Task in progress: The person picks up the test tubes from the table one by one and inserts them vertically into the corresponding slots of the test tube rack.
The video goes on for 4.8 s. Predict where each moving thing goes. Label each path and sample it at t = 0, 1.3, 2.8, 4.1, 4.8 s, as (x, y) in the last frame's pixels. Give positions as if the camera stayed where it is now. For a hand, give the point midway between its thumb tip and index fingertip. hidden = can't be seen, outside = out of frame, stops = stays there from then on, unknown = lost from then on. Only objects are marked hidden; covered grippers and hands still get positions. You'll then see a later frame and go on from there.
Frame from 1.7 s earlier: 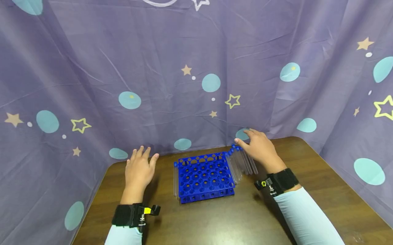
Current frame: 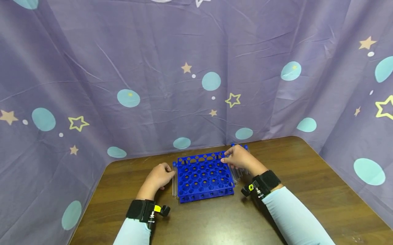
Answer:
clear test tube with blue cap: (174, 180) (171, 180) (166, 150) (179, 151) (180, 155)
left hand: (168, 173) (168, 177) (161, 146) (174, 149) (176, 153)

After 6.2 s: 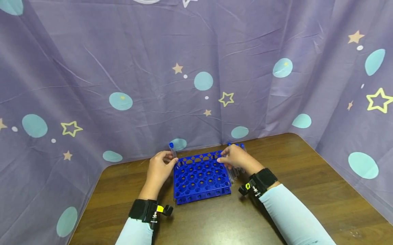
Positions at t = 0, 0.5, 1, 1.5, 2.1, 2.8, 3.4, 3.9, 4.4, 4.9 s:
left hand: (171, 157) (167, 163) (168, 171) (170, 173) stops
right hand: (215, 158) (215, 158) (214, 159) (215, 158) (215, 158) (237, 148) (242, 153) stops

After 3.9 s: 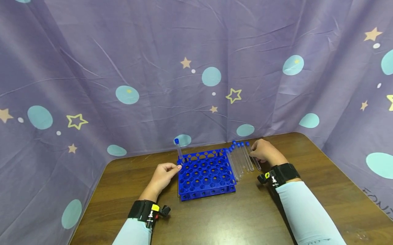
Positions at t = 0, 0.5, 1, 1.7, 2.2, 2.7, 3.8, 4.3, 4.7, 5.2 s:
clear test tube with blue cap: (254, 157) (254, 156) (254, 156) (247, 142) (241, 135) (241, 130) (205, 131) (189, 139) (188, 143) (189, 148)
right hand: (247, 153) (247, 153) (247, 153) (240, 139) (236, 130) (235, 125) (199, 128) (184, 137) (182, 141) (183, 148)

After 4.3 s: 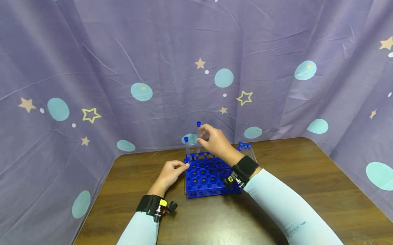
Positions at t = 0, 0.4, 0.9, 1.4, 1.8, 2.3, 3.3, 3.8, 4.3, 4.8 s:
clear test tube with blue cap: (198, 138) (197, 142) (197, 147) stops
right hand: (193, 136) (191, 140) (192, 147) (192, 150) (191, 148) (203, 144) (240, 141) (248, 144) (250, 149) (249, 152)

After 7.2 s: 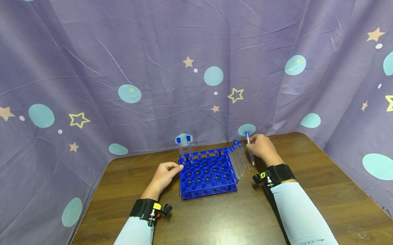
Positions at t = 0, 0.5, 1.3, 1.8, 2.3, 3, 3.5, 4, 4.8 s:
clear test tube with blue cap: (251, 148) (249, 141) (248, 138) (248, 137) (245, 135) (235, 134) (217, 136) (201, 135) (199, 147)
right hand: (244, 144) (245, 137) (245, 134) (245, 134) (242, 131) (232, 130) (213, 132) (196, 132) (194, 145)

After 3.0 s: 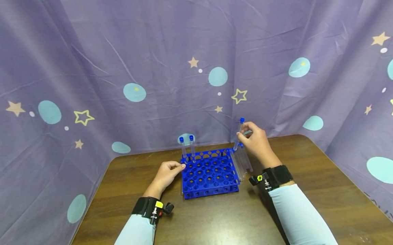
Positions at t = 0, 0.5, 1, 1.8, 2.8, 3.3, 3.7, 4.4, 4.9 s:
clear test tube with blue cap: (238, 135) (220, 136) (204, 135) (201, 147) stops
right hand: (235, 131) (216, 132) (199, 132) (197, 145) (197, 148) (201, 147) (214, 144) (235, 142) (241, 148)

